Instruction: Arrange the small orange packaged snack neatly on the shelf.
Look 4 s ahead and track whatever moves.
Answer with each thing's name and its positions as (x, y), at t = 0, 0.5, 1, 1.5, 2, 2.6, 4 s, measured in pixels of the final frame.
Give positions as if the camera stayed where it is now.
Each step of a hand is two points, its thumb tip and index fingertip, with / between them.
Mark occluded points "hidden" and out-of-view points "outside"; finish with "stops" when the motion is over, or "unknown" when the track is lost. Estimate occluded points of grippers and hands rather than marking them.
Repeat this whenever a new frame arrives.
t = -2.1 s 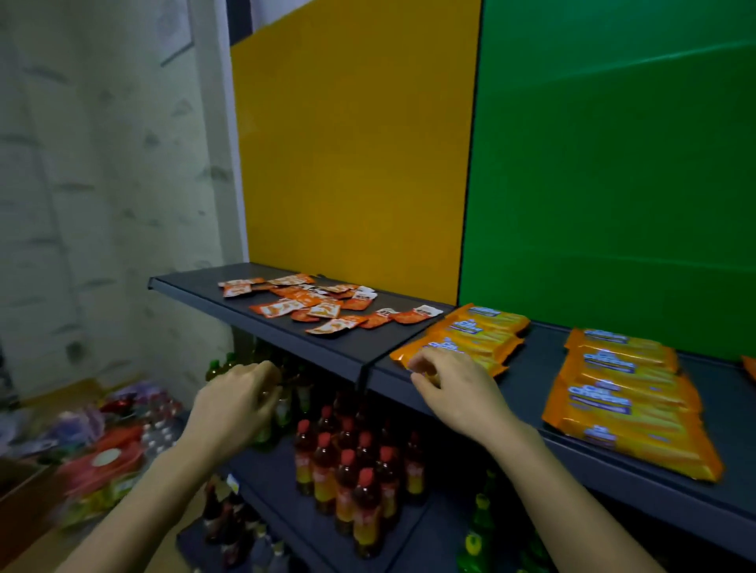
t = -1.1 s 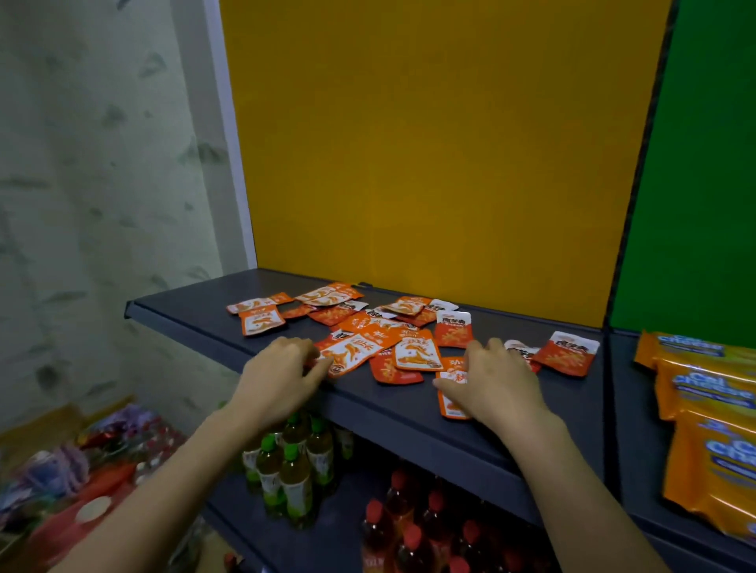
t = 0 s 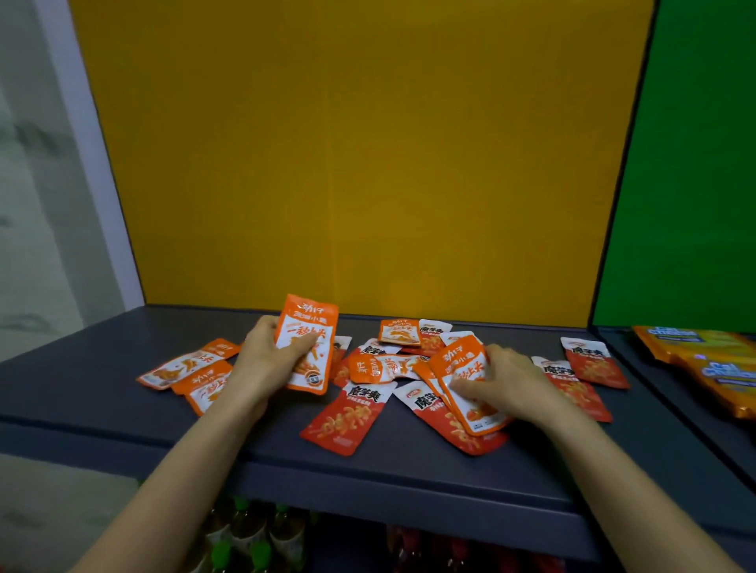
small orange snack packet: (471, 384) (475, 392) (508, 347) (522, 350) (535, 350) outside hidden
small orange snack packet: (437, 380) (448, 399) (466, 333) (491, 325) (504, 326) (741, 333) hidden
small orange snack packet: (306, 344) (260, 358) (362, 307) (404, 329) (405, 320) (502, 272) outside
small orange snack packet: (399, 332) (399, 332) (399, 332) (414, 347) (411, 347) (512, 308) outside
left hand: (318, 331)/(302, 325) (275, 339)/(257, 335) (372, 299)/(366, 297) (413, 323)/(373, 312) (415, 317)/(400, 308) (512, 259)/(515, 260) outside
right hand: (445, 378)/(472, 361) (447, 391)/(468, 391) (478, 338)/(485, 330) (503, 329)/(506, 323) (517, 329)/(519, 323) outside unknown

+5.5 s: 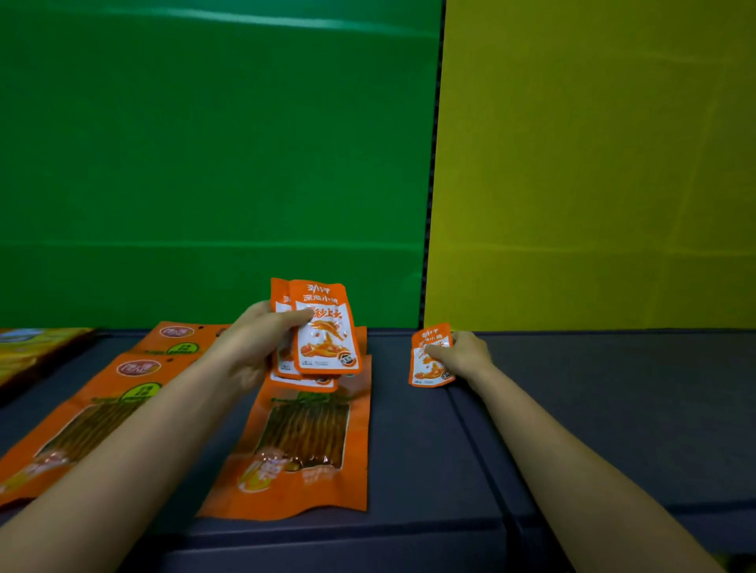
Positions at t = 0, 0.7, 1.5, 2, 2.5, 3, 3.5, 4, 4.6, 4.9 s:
small orange snack packet: (324, 327) (378, 354) (453, 388) (456, 385) (459, 381) (459, 381) (459, 381) (459, 381) hidden hidden
small orange snack packet: (283, 331) (337, 350) (396, 367) (474, 409) (584, 385) (549, 360) (545, 357) (545, 357) hidden hidden
small orange snack packet: (302, 376) (355, 401) (396, 420) (460, 463) (492, 446) (497, 444) (538, 446) (538, 446) hidden hidden
left hand: (316, 314)/(321, 317) (369, 336)/(366, 333) (397, 346)/(393, 350) (463, 378)/(458, 377) (468, 404)/(450, 394) (477, 399)/(434, 391) (467, 407)/(433, 393) (113, 570)/(78, 571) unknown
right hand: (425, 344)/(435, 347) (389, 319)/(391, 334) (454, 376)/(470, 381) (460, 380)/(483, 409) (574, 361)/(574, 379) (545, 346)/(548, 345) (541, 339)/(559, 332) (352, 414)/(336, 385) outside unknown

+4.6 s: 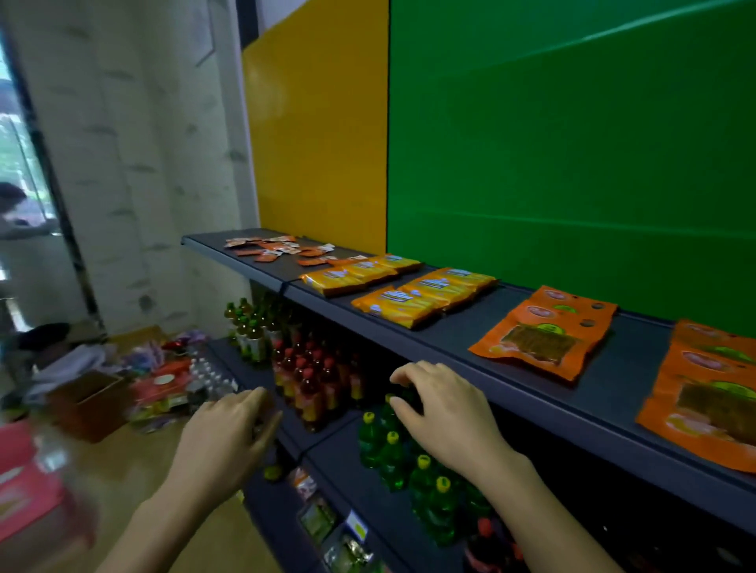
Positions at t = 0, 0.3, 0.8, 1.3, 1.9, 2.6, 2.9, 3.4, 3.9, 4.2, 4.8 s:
small orange snack packet: hidden hidden hidden (234, 242) (234, 242) (241, 245) (238, 244) (245, 231) (256, 241) (253, 235) (263, 227)
small orange snack packet: hidden hidden hidden (243, 238) (243, 238) (243, 238) (243, 238) (243, 241) (244, 245) (241, 243) (258, 237)
small orange snack packet: hidden hidden hidden (296, 252) (296, 252) (303, 256) (305, 256) (294, 230) (296, 247) (298, 247) (295, 241)
left hand: (279, 421)/(262, 428) (216, 389)/(203, 389) (206, 318)/(197, 325) (196, 296)/(189, 300) (199, 249)/(198, 253) (245, 241)/(235, 234) (241, 244)/(238, 232) (245, 232)/(247, 229) (252, 239)/(252, 236) (250, 237)/(250, 232) (264, 228)/(265, 228)
right hand: (385, 385)/(384, 362) (310, 340)/(313, 324) (257, 295)/(259, 286) (241, 265)/(243, 261) (263, 237)/(268, 237) (279, 248)/(288, 243) (279, 247)/(289, 242) (270, 218)/(277, 218) (277, 234)/(281, 236) (277, 235)/(285, 236) (272, 227)/(285, 226)

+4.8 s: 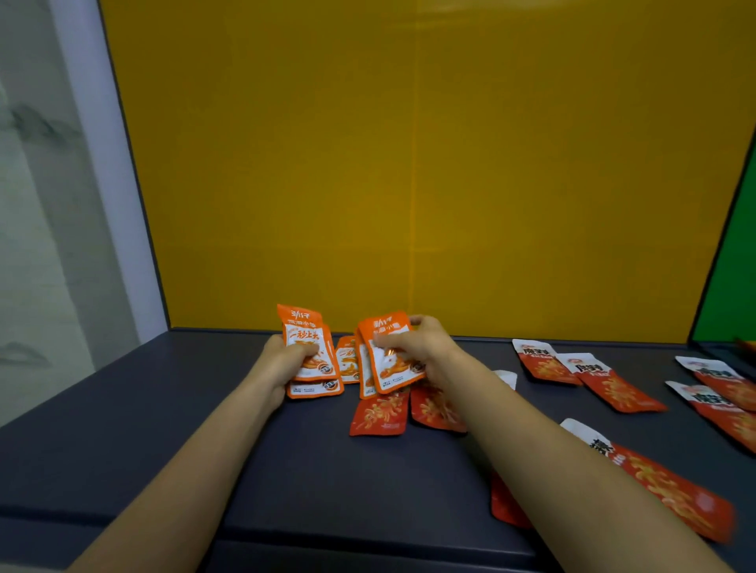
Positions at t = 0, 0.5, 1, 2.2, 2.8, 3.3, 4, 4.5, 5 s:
small orange snack packet: (307, 343) (363, 345) (347, 331) outside hidden hidden hidden outside outside
small orange snack packet: (315, 378) (350, 371) (335, 363) hidden hidden hidden hidden outside outside
small orange snack packet: (393, 351) (552, 322) (697, 403) hidden hidden hidden hidden outside outside
small orange snack packet: (367, 364) (514, 312) (645, 371) hidden hidden hidden hidden outside outside
small orange snack packet: (347, 359) (347, 381) (334, 376) hidden hidden hidden hidden hidden hidden
left hand: (319, 347)/(317, 345) (369, 350)/(329, 335) (351, 339)/(333, 325) unknown
right hand: (371, 340)/(392, 324) (533, 299)/(536, 308) (680, 363)/(670, 373) unknown

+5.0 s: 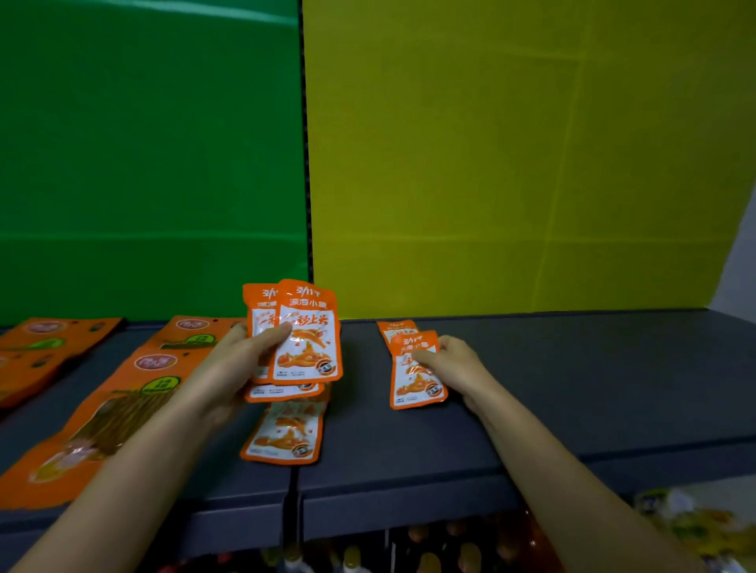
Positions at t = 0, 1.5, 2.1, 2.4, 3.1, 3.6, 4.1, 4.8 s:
small orange snack packet: (262, 331) (329, 338) (372, 343) (440, 344) (514, 297) (487, 332) stops
small orange snack packet: (283, 389) (345, 383) (370, 393) (463, 396) (486, 303) (482, 320) (532, 340) (581, 327)
small orange snack packet: (307, 332) (438, 423) (431, 427) stops
small orange snack packet: hidden hidden hidden (418, 396) (469, 310) (470, 327) (522, 340) (590, 401)
left hand: (297, 326)/(290, 328) (329, 326)/(337, 339) (374, 329)/(372, 340) (440, 330)/(432, 335) (443, 293)/(455, 302) (441, 307)/(440, 316) (487, 319)/(485, 324) (544, 379)/(517, 375)
right hand: (410, 353)/(416, 356) (435, 394)/(446, 374) (441, 358)/(445, 365) (440, 338)/(454, 330) (514, 297)/(508, 299) (489, 326)/(504, 320) (496, 293)/(497, 317) (560, 301)/(562, 315)

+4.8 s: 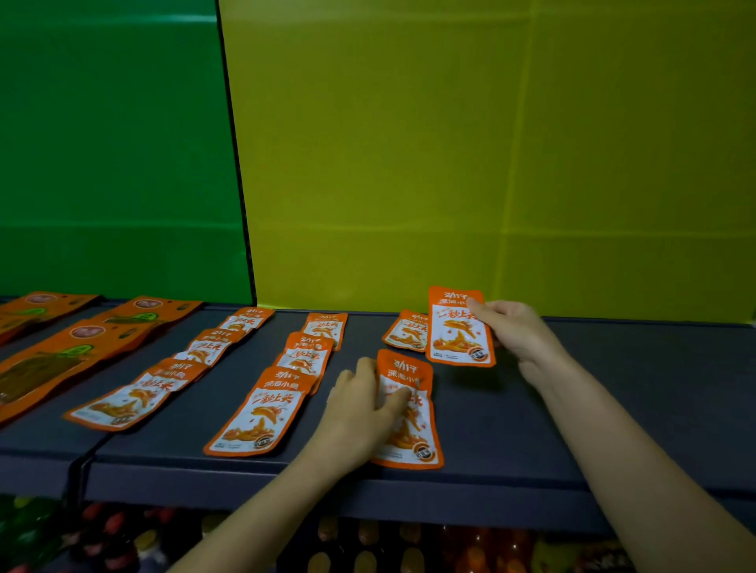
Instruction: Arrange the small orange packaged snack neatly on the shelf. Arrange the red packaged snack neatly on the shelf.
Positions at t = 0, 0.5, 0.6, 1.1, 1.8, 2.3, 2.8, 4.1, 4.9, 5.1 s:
small orange snack packet: (459, 327) (409, 352) (408, 357) (406, 361) (340, 378) hidden hidden hidden hidden hidden
small orange snack packet: (408, 409) (415, 424) (417, 423) (415, 422) (363, 436) hidden hidden hidden hidden hidden
left hand: (406, 383)/(387, 376) (413, 382)/(386, 378) (414, 382)/(387, 381) (408, 383)/(382, 389) outside outside outside outside outside outside
right hand: (463, 299)/(464, 315) (415, 324)/(426, 347) (412, 327)/(430, 350) (409, 336)/(434, 355) (115, 364)/(113, 360) outside outside outside outside outside

